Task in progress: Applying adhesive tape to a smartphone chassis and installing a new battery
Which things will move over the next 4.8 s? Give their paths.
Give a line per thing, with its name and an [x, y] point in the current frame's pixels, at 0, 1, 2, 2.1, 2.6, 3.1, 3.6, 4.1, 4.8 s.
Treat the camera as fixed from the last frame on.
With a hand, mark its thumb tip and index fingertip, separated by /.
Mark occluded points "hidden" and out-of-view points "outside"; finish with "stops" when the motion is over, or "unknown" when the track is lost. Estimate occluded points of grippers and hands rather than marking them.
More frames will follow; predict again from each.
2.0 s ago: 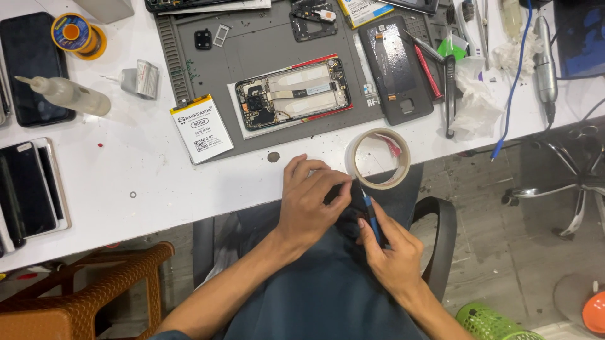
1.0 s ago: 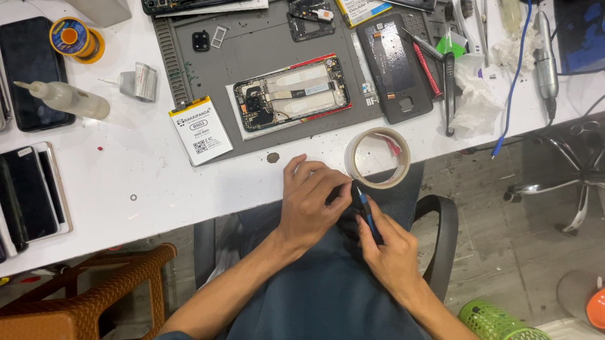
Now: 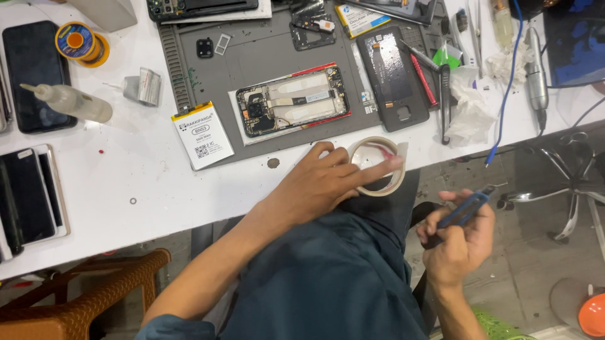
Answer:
roll of adhesive tape: [377, 167] [98, 184] stops
blue utility knife: [460, 213] hidden [525, 124] stops
small strip of adhesive tape: [402, 152] [56, 151] [309, 113] [313, 107] [320, 101] [317, 106] [319, 109] stops
left hand: [355, 185]/[394, 160] [134, 197]/[67, 163] [287, 138]/[294, 108] [291, 134]/[301, 106] [301, 136]/[298, 112] [307, 135]/[300, 114] [310, 133]/[309, 110] [313, 134]/[313, 114] [303, 126]/[312, 107]

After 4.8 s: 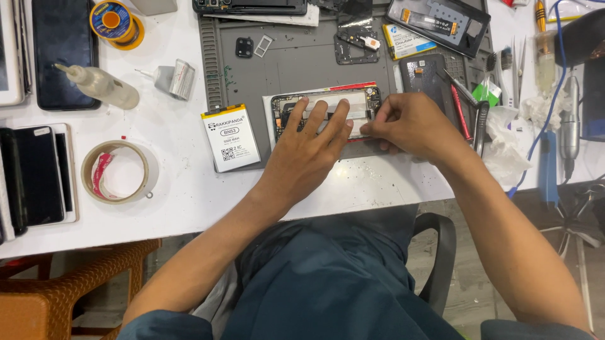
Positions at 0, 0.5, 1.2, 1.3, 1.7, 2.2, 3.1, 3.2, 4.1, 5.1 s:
small strip of adhesive tape: [356, 127] hidden hidden hidden [345, 129] [338, 133] hidden hidden hidden hidden
left hand: [334, 142]/[348, 125] [330, 143]/[350, 128] [338, 124]/[344, 122] [336, 122]/[339, 121] [320, 131]/[333, 122] [327, 139]/[326, 120] [334, 145]/[330, 103] [334, 146]/[331, 102] [341, 147]/[343, 99] [344, 148]/[346, 98]
right hand: [364, 130]/[374, 132] [362, 129]/[376, 130] [359, 131]/[382, 133] [360, 131]/[382, 133] [351, 127]/[381, 132] [345, 131]/[378, 136] [345, 99]/[375, 97] [349, 97]/[375, 94] [358, 94]/[373, 89] [358, 102]/[356, 97]

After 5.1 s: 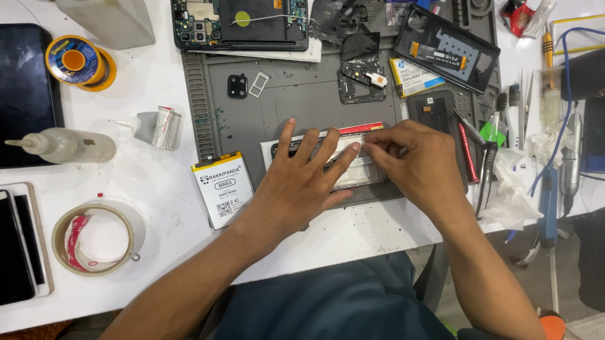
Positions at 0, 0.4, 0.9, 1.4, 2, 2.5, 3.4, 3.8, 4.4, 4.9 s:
left hand: [351, 192]/[354, 145] [349, 192]/[353, 146] [348, 203]/[357, 162] [341, 203]/[351, 144] stops
right hand: [367, 148]/[365, 142] [371, 146]/[371, 137] [373, 157]/[368, 146] [366, 167]/[358, 157] [367, 167]/[359, 156] [367, 167]/[360, 157] [363, 165]/[364, 156] stops

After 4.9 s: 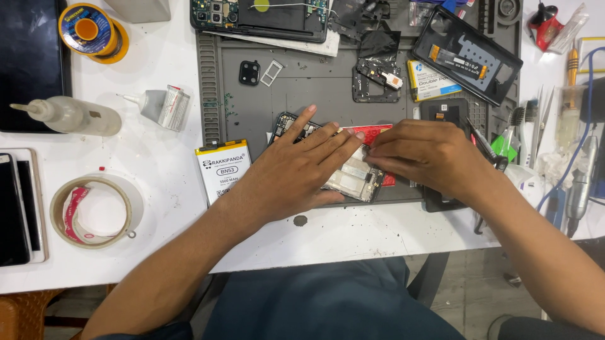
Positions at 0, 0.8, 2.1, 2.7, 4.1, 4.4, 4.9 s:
open smartphone chassis: [328, 158] [336, 162] stops
left hand: [344, 199]/[358, 139] [373, 157]/[376, 139] [370, 150]/[377, 137] [369, 148]/[377, 136] [371, 149]/[377, 137] stops
right hand: [369, 167]/[372, 155] [361, 208]/[422, 150] [362, 201]/[422, 142] stops

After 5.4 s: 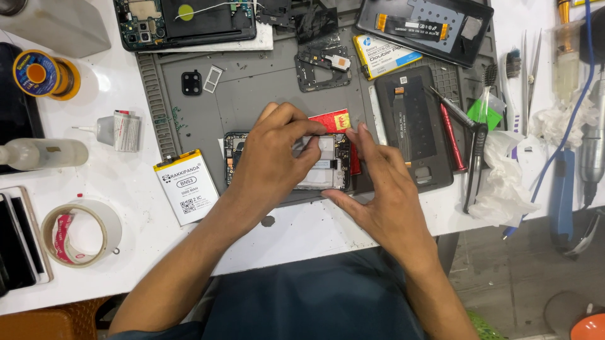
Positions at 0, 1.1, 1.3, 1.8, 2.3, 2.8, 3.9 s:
left hand: [319, 138]/[325, 129] [321, 145]/[318, 147] [321, 145]/[318, 146] [318, 139]/[317, 137] [324, 147]/[320, 146] [319, 142]/[315, 141] [315, 161]/[319, 135]

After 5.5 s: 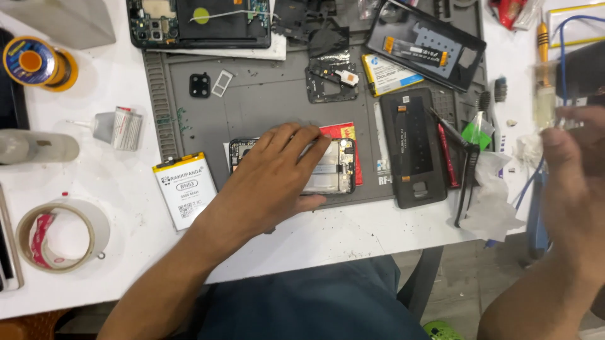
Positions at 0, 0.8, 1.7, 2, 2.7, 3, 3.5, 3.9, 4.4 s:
left hand: [320, 202]/[326, 141] [315, 197]/[329, 143] [315, 197]/[329, 143] [315, 197]/[329, 143] [314, 197]/[328, 144] [314, 198]/[328, 145] [313, 201]/[330, 133] [313, 205]/[330, 120] [313, 205]/[329, 117]

